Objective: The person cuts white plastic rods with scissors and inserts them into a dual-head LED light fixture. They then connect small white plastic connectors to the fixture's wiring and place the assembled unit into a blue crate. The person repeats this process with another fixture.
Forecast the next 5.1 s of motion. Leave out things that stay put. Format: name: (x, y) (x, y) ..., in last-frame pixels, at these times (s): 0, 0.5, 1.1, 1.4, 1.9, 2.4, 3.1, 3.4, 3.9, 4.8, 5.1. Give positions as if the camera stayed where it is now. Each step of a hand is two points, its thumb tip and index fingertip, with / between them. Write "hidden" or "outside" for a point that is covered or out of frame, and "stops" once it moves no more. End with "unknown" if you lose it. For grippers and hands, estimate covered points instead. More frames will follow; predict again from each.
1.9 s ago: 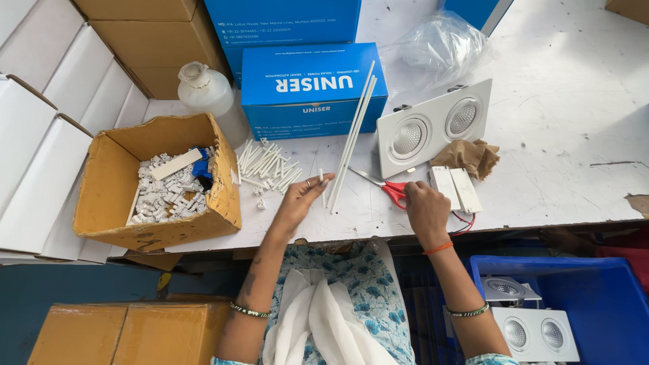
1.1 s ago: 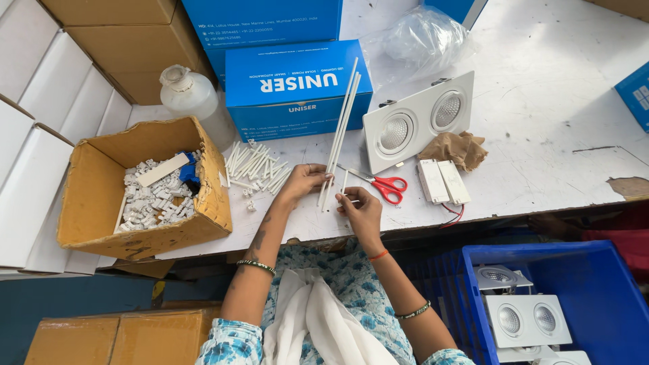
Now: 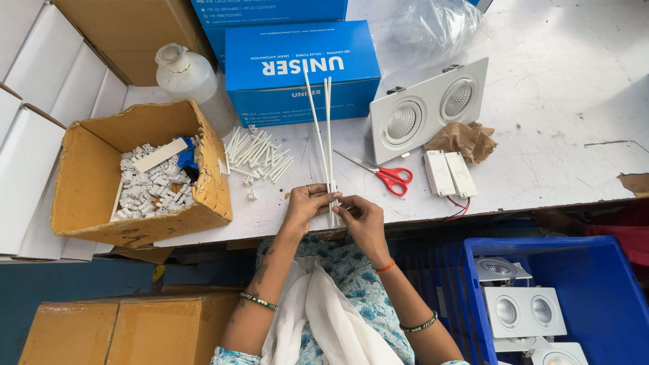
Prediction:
red-handled scissors: (378, 171) (378, 171) (378, 171) (378, 171) (378, 171) (380, 172) (405, 210) (389, 217) (361, 227) stops
bunch of long white plastic rods: (326, 150) (326, 146) (319, 152) (323, 150) (325, 151) (328, 160) (328, 159) (336, 160) (354, 175) stops
short white plastic rod: (335, 199) (338, 202) (339, 207) (336, 206) (340, 209) (334, 218) (321, 220) (321, 223) (323, 235) (319, 227) (319, 228)
left hand: (334, 195)/(335, 190) (337, 198)/(338, 196) (337, 202)/(338, 197) (336, 202)/(338, 198) (339, 204)/(341, 198) (334, 209)/(336, 206) (325, 212)/(327, 207) (326, 214)/(329, 209) (332, 225)/(335, 223) (328, 217)/(329, 214) (328, 217)/(328, 216)
right hand: (335, 208)/(338, 202) (329, 225)/(338, 199) (341, 216)/(337, 217) (333, 221)/(336, 221) (335, 222)/(334, 227) (402, 187)/(403, 178) (425, 220)/(429, 215) (395, 243)/(400, 229) (373, 255)/(387, 247) (373, 246)/(398, 245) (372, 248)/(393, 247)

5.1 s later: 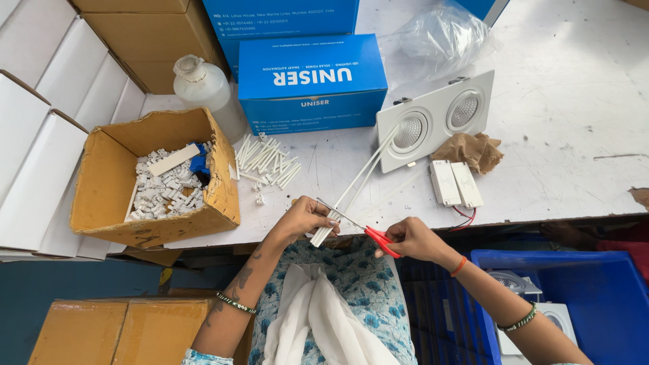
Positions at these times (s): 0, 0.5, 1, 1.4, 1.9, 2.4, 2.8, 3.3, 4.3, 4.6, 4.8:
red-handled scissors: (366, 230) (353, 208) (369, 196) (367, 189) (396, 168) (407, 177) (382, 190) (384, 176) (379, 181) stops
bunch of long white plastic rods: (357, 182) (361, 164) (373, 176) (373, 176) (377, 198) (335, 184) (299, 151) (313, 158) (345, 170) (351, 166) (329, 171)
short white plastic rod: (324, 233) (325, 216) (286, 164) hidden hidden hidden hidden hidden hidden hidden hidden
left hand: (333, 223)/(334, 222) (335, 208)/(336, 207) (286, 169)/(283, 166) (268, 141)/(271, 137) (375, 209)/(359, 192) (319, 199)/(314, 195) (287, 181)/(282, 175) (304, 185)/(306, 188) (332, 191)/(338, 191) (322, 184)/(326, 179) (330, 183)/(340, 187)
right hand: (376, 255)/(397, 254) (362, 231)/(377, 232) (374, 220)/(377, 214) (375, 208)/(379, 198) (387, 189)/(385, 184) (415, 194)/(419, 186) (402, 198)/(405, 190) (415, 182)/(409, 180) (342, 185)/(336, 183) (345, 181)/(339, 180) (330, 189)/(326, 189)

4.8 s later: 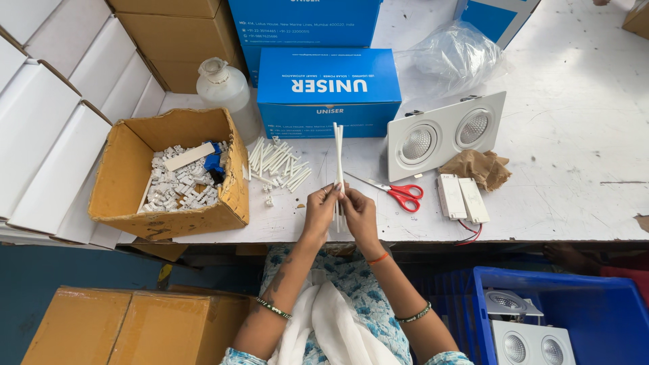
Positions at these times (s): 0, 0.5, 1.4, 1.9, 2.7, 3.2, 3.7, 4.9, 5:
red-handled scissors: (390, 191) (390, 191) (390, 191) (390, 191) (390, 191) (390, 191) (390, 191) (397, 227) (386, 231)
bunch of long white plastic rods: (340, 176) (327, 171) (324, 171) (326, 170) (352, 191) (346, 176) (338, 177) (340, 190) (340, 192)
left hand: (340, 188)/(348, 193) (331, 185)/(339, 182) (336, 194)/(343, 191) (337, 201)/(343, 197) (351, 222)/(357, 225) (347, 209)/(354, 207) (338, 207)/(347, 206) (329, 225)/(337, 225) (330, 226)/(337, 227)
right hand: (339, 194)/(334, 193) (331, 207)/(327, 211) (337, 212)/(343, 198) (333, 222)/(342, 207) (349, 207)/(342, 210) (344, 210)/(347, 192) (340, 229)/(346, 199) (398, 258)/(401, 236) (392, 264)/(398, 247)

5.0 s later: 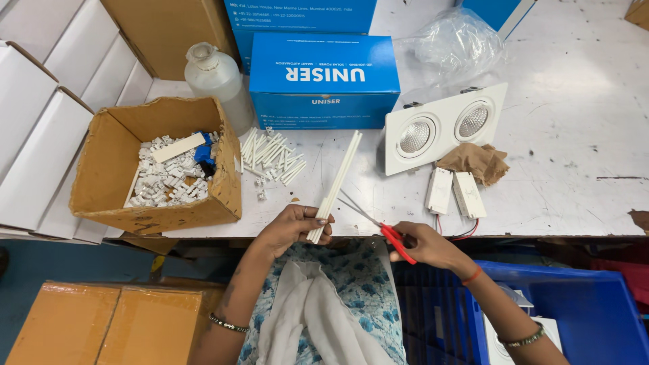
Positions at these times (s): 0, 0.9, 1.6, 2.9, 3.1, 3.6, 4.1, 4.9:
red-handled scissors: (382, 227) (371, 223) (367, 214) (394, 181) (394, 184) (393, 186) stops
bunch of long white plastic rods: (336, 187) (354, 194) (338, 182) (321, 170) (321, 170) (321, 170) (321, 170) (315, 167)
left hand: (325, 221)/(332, 222) (337, 228)/(345, 228) (330, 214)/(336, 215) (274, 161)/(276, 152) (259, 139)/(261, 138) (264, 141)/(263, 142) (300, 176)/(295, 177) (293, 181)/(302, 183)
right hand: (387, 260)/(393, 242) (382, 254)/(389, 246) (378, 237)/(399, 242) (412, 200)/(422, 197) (410, 199)/(420, 203) (410, 203)/(420, 202) (386, 181)/(386, 179) (321, 165)/(326, 167)

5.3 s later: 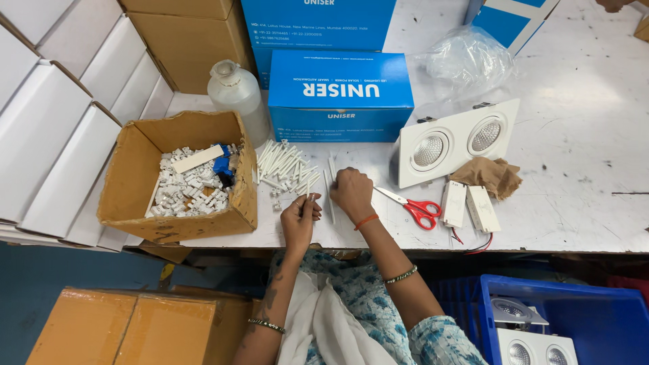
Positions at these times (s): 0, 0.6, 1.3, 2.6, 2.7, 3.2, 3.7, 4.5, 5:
bunch of long white plastic rods: (332, 182) (330, 184) (336, 170) (362, 198) (362, 197) (363, 195) (361, 199) (335, 195) (336, 195)
left hand: (313, 197)/(320, 197) (312, 199)/(319, 196) (337, 187)/(343, 183) (353, 210)/(357, 206) (353, 209)/(360, 203) (356, 210)/(359, 202) (358, 211)/(356, 204) (345, 204)/(348, 200) (345, 204)/(350, 201)
right hand: (337, 185)/(342, 188) (345, 201)/(345, 201) (341, 186)/(334, 185) (358, 208)/(357, 199) (358, 205)/(356, 199) (355, 206)/(362, 201) (356, 211)/(359, 205) (350, 214)/(354, 203) (346, 213)/(350, 210)

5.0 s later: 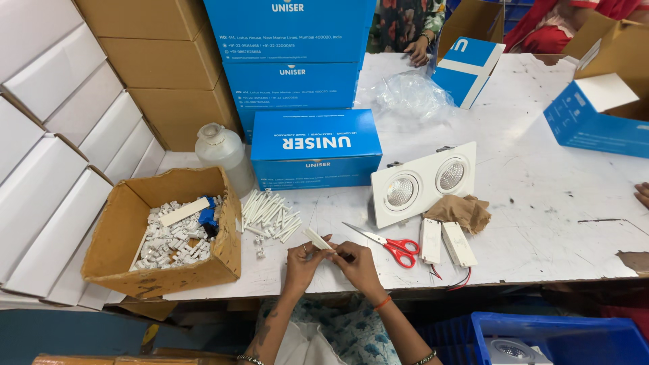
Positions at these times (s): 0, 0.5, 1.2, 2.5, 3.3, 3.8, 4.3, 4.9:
red-handled scissors: (386, 243) (386, 243) (386, 243) (386, 243) (390, 247) (387, 255) (391, 251) (391, 266)
bunch of long white plastic rods: (318, 241) (325, 242) (326, 239) (323, 242) (326, 246) (333, 241) (333, 258) (331, 248)
left hand: (328, 250)/(332, 246) (329, 247)/(332, 241) (333, 253)/(335, 247) (330, 247)/(331, 240) (332, 252)/(334, 245) (341, 257)/(345, 251) (333, 278)/(338, 273) (331, 268)/(335, 263)
right hand: (329, 259)/(333, 255) (337, 253)/(342, 246) (476, 318)/(501, 337) (457, 346)/(488, 351) (413, 266)/(415, 258) (405, 265)/(413, 261) (396, 279)/(401, 279) (390, 297)/(393, 292)

